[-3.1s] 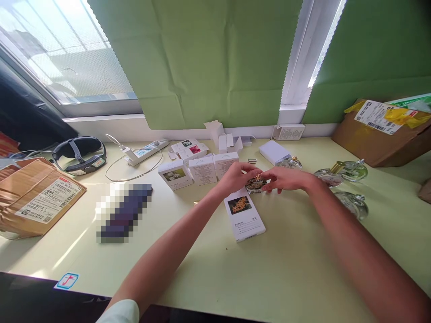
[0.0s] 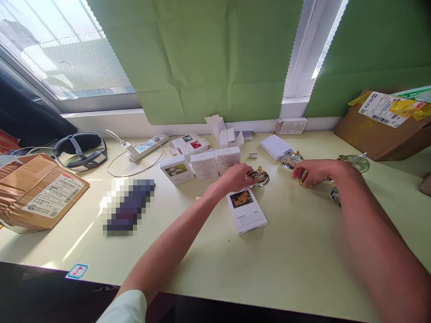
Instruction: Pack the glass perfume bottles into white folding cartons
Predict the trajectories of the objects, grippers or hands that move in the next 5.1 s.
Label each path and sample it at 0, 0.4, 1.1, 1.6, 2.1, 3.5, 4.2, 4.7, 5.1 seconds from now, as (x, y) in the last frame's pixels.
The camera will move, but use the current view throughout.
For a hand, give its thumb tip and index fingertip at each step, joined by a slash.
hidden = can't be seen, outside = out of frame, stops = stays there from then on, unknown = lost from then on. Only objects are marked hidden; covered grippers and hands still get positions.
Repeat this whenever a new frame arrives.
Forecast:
gold bottle cap: (304, 177) (280, 168) (259, 167) (260, 167) (260, 164) (260, 164) (260, 164) hidden hidden
white printed folding carton: (246, 210) (246, 210) (246, 210) (246, 210) (246, 210) (235, 204) (251, 198) (244, 198) (242, 198)
white cardboard liner insert: (276, 147) (276, 147) (276, 147) (276, 147) (276, 147) (272, 148) (283, 144) (257, 162) (256, 165)
left hand: (255, 182)/(252, 178) (257, 181)/(254, 178) (255, 168)/(254, 164) (261, 163)/(263, 163) (248, 148)/(251, 146) (218, 173)/(227, 184) (242, 186)/(251, 178) (238, 184)/(247, 179) (243, 184)/(250, 178)
right hand: (308, 186)/(296, 180) (282, 174)/(273, 169) (261, 169)/(258, 164) (266, 177)/(260, 167) (290, 161)/(285, 155) (273, 145)/(274, 144) (295, 148)/(294, 149) (272, 174)/(257, 149) (270, 178)/(252, 149)

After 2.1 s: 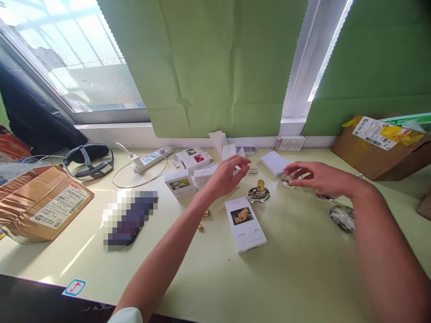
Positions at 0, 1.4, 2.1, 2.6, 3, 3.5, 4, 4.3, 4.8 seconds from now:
white printed folding carton: (245, 224) (236, 222) (252, 216) (246, 217) (243, 217) (247, 209) (248, 209) (248, 208) (246, 212)
white cardboard liner insert: (275, 162) (273, 164) (282, 166) (258, 185) (257, 187) (297, 160) (286, 175) (280, 176) (258, 177)
left hand: (249, 167)/(253, 165) (221, 191)/(230, 202) (243, 204)/(252, 196) (240, 202)/(248, 198) (245, 203)/(252, 196) (235, 196)/(252, 188) (243, 200)/(253, 191) (241, 198)/(252, 190) (238, 203)/(251, 197)
right hand: (290, 181)/(284, 173) (274, 161)/(274, 160) (293, 171)/(293, 170) (272, 195)/(258, 170) (270, 199)/(253, 169) (300, 164)/(279, 142) (299, 172)/(264, 166) (288, 172)/(265, 152) (265, 190)/(258, 165)

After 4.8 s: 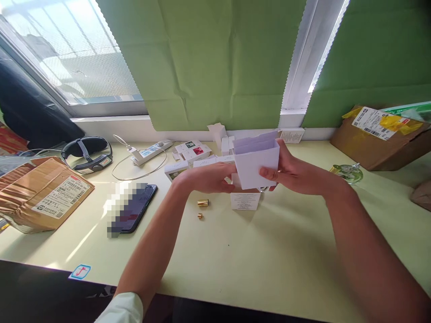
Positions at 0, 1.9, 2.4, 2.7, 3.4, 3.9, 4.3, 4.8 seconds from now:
white cardboard liner insert: (257, 162) (250, 175) (251, 182) (250, 186) (247, 191) stops
left hand: (236, 191)/(250, 185) (250, 180)/(241, 188) (249, 187)/(253, 181) (248, 190)/(255, 184) (247, 201)/(256, 190) (245, 201)/(258, 188) (246, 198)/(254, 187) (248, 198)/(256, 187)
right hand: (263, 176)/(256, 153) (259, 184)/(255, 178) (260, 185)/(260, 184) (258, 191)/(263, 179) (251, 200)/(254, 192) (250, 201)/(251, 191) (255, 195)/(255, 191) (255, 198)/(254, 193)

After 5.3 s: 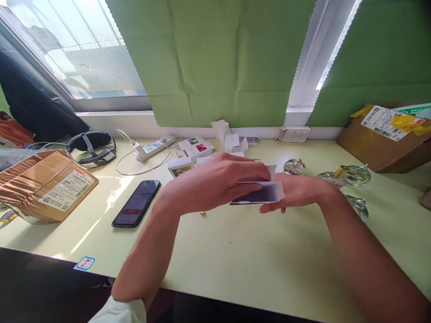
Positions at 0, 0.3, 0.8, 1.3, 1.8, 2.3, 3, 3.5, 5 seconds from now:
round glass perfume bottle: hidden hidden hidden (267, 183) (267, 183) (267, 183) (264, 182) (287, 158) (256, 164)
gold bottle cap: hidden hidden hidden (264, 172) (264, 172) (264, 172) (263, 172) (303, 138) (271, 143)
white printed folding carton: hidden hidden hidden (249, 207) (254, 203) (247, 204) (243, 188) (246, 191) (253, 193)
white cardboard liner insert: (259, 192) (266, 196) (259, 185) (248, 194) (254, 189) (245, 189) (244, 176) (245, 171) (253, 180)
left hand: (262, 183)/(270, 187) (267, 192)/(274, 198) (260, 179)/(267, 188) (248, 187)/(248, 190) (251, 185)/(249, 192) (246, 179)/(251, 184) (238, 168)/(246, 175) (248, 163)/(239, 175) (239, 172)/(243, 175)
right hand: (263, 211)/(255, 198) (257, 205)/(238, 194) (251, 196)/(240, 188) (254, 216)/(248, 208) (256, 214)/(251, 202) (264, 220)/(255, 199) (264, 183)/(263, 181) (293, 155)/(292, 153) (266, 163)/(260, 160)

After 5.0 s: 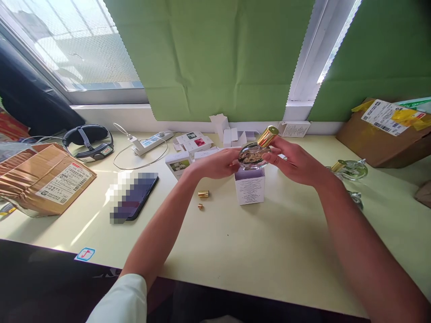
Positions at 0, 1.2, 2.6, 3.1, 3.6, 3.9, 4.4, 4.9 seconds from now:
round glass perfume bottle: (253, 157) (252, 173) (242, 177) (241, 175) (243, 175) (239, 178) stops
gold bottle cap: (268, 136) (249, 163) (243, 164) (240, 162) (236, 170) (240, 178) stops
white printed folding carton: (250, 188) (251, 190) (242, 191) stops
left hand: (236, 167)/(240, 170) (249, 180)/(245, 173) (243, 174)/(239, 172) (247, 168)/(242, 169) (241, 164)/(241, 172) (241, 163)/(242, 169) (240, 168)/(245, 173) (237, 174)/(246, 174)
right hand: (262, 157)/(257, 154) (257, 177)/(247, 166) (247, 180)/(243, 170) (247, 179)/(243, 170) (245, 179)/(244, 171) (249, 168)/(245, 168) (246, 172)/(244, 176) (245, 176)/(243, 177)

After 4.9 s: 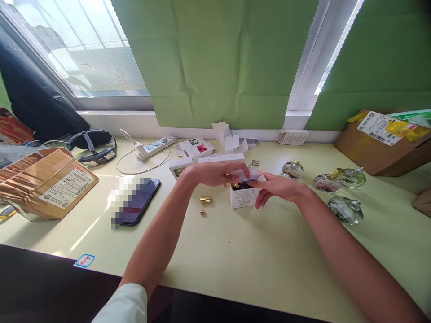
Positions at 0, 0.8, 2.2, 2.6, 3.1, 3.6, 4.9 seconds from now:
left hand: (240, 180)/(249, 180) (242, 182)/(245, 178) (239, 179)/(243, 178) (237, 182)/(245, 173) (240, 179)/(248, 166) (240, 187)/(241, 179) (241, 190)/(241, 183)
right hand: (248, 182)/(245, 183) (250, 184)/(244, 186) (256, 179)/(242, 178) (252, 183)/(240, 179) (250, 179)/(240, 180) (250, 174)/(239, 175) (248, 184)/(239, 179)

